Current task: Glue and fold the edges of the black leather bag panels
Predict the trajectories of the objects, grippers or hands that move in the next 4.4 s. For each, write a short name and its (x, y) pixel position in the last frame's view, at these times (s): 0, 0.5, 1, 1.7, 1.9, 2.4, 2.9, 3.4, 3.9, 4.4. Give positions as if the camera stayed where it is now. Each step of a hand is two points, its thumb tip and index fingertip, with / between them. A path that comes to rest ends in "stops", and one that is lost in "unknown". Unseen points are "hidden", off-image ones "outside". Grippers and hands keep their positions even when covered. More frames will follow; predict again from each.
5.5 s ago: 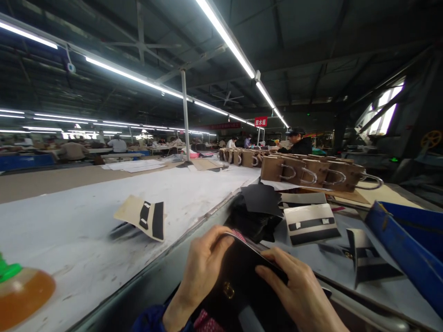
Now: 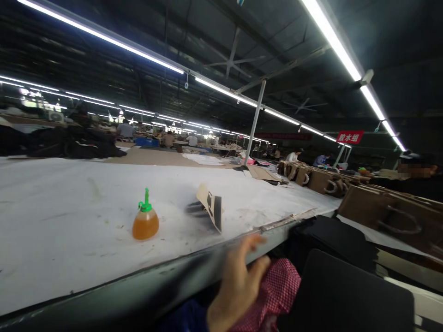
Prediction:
beige-backed panel with black strips and handle: (210, 207) (247, 241) (325, 312) (336, 310) (335, 310) (341, 313) (324, 322) (335, 329) outside outside

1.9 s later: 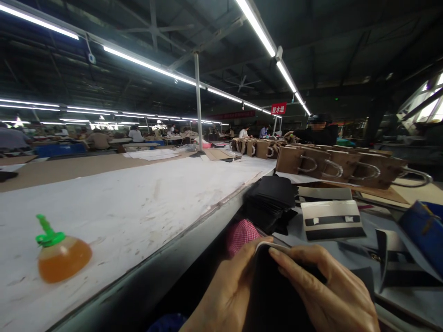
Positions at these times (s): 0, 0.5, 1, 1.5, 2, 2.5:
beige-backed panel with black strips and handle: (262, 245) (265, 246) (260, 257) (265, 258) (271, 259) (271, 270)
black leather lining panel: (287, 297) (287, 299) (282, 307) (276, 307) (282, 297) (294, 301)
left hand: (269, 265)/(270, 242) (274, 273)/(272, 241) (249, 267)/(253, 254) (259, 261)/(264, 267) (239, 261)/(244, 257) (246, 278)/(254, 268)
right hand: (292, 264)/(271, 251) (294, 267)/(277, 250) (291, 270)/(269, 251) (281, 274)/(261, 252) (292, 268)/(291, 261) (293, 268)/(293, 262)

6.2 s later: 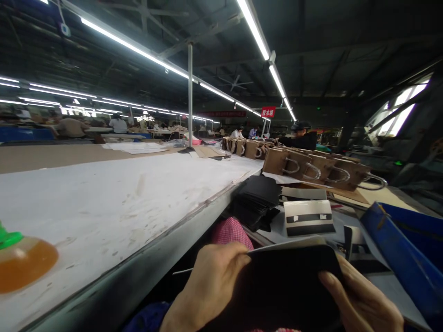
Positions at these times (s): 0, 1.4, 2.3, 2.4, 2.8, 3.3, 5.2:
beige-backed panel with black strips and handle: (287, 244) (298, 266) (243, 279) (233, 282) (251, 278) (229, 254) (224, 248)
black leather lining panel: (280, 288) (299, 297) (233, 278) (233, 282) (251, 278) (229, 254) (224, 248)
left hand: (247, 255)/(251, 270) (258, 266)/(264, 283) (240, 218)/(242, 251) (216, 222)/(241, 247) (216, 251)/(225, 229) (199, 243)/(198, 231) (204, 249)/(199, 243)
right hand: (317, 268)/(314, 265) (314, 262)/(333, 265) (253, 267)/(247, 268) (263, 257)/(263, 268) (278, 254)/(283, 267) (269, 242)/(268, 254) (258, 226)/(253, 230)

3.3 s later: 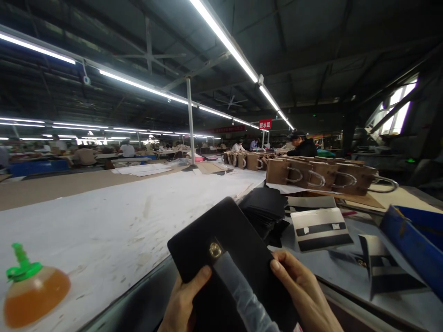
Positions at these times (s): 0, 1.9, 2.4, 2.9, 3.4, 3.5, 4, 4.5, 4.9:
beige-backed panel with black strips and handle: (232, 272) (226, 266) (260, 309) (290, 323) outside outside hidden hidden hidden
black leather lining panel: (232, 272) (226, 266) (260, 309) (290, 323) outside outside hidden hidden hidden
beige-backed panel with black strips and handle: (384, 267) (384, 267) (384, 267) (384, 267) (384, 267) (384, 267) (308, 280) (240, 283) (242, 282)
left hand: (204, 263)/(203, 251) (210, 270)/(204, 263) (215, 273)/(210, 277) unknown
right hand: (273, 257)/(275, 272) (260, 241)/(256, 246) (233, 277)/(239, 278) (322, 316)/outside outside (400, 250)/(407, 249) (287, 291)/(282, 264) (267, 209)/(271, 204) (273, 203)/(279, 201)

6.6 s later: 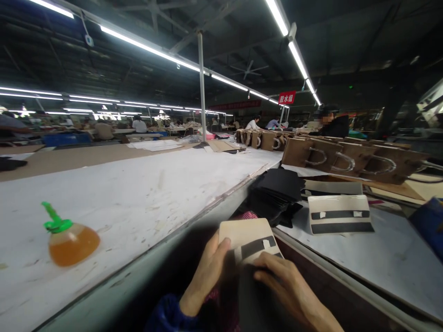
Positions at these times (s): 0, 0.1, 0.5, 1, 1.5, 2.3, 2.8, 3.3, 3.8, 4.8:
beige-backed panel with black strips and handle: (249, 247) (248, 244) (255, 247) (266, 248) (263, 250) (266, 254) (269, 263) (287, 248) (275, 273) (267, 276)
black leather lining panel: (267, 300) (271, 296) (283, 291) (289, 297) (284, 304) (272, 300) (282, 307) (269, 283) (286, 296) (289, 293)
right hand: (255, 270)/(255, 274) (268, 256)/(265, 259) (288, 263)/(274, 258) (293, 267)/(275, 258) (291, 265)/(272, 256) (287, 260)/(288, 262) (293, 260)/(292, 274) (304, 255)/(304, 264) (305, 257)/(305, 269) (302, 246)/(290, 247)

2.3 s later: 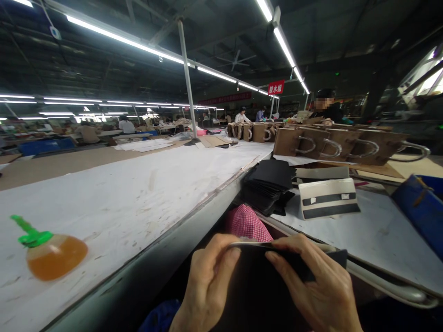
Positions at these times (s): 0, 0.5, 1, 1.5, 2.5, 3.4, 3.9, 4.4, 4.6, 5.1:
beige-backed panel with black strips and handle: (255, 244) (258, 253) (275, 236) (264, 261) (258, 265) (253, 222) (276, 234) (298, 240) (294, 243) (297, 241)
black leather lining panel: (262, 288) (272, 294) (260, 271) (276, 282) (281, 279) (256, 264) (289, 268) (294, 280) stops
left hand: (233, 249)/(241, 249) (239, 262)/(244, 251) (223, 257)/(234, 247) (233, 280)/(244, 274) (227, 279)/(239, 274) (190, 237)/(193, 235) (254, 237)/(263, 247) (254, 257)/(263, 260) (253, 262)/(262, 265) (273, 249)/(283, 257)
right hand: (274, 248)/(275, 250) (281, 247)/(279, 261) (292, 241)/(292, 250) (292, 243)/(293, 254) (291, 232)/(280, 235) (332, 244)/(319, 237) (326, 256)/(324, 264) (333, 246)/(333, 263) (336, 248)/(339, 268) (329, 251)/(332, 273)

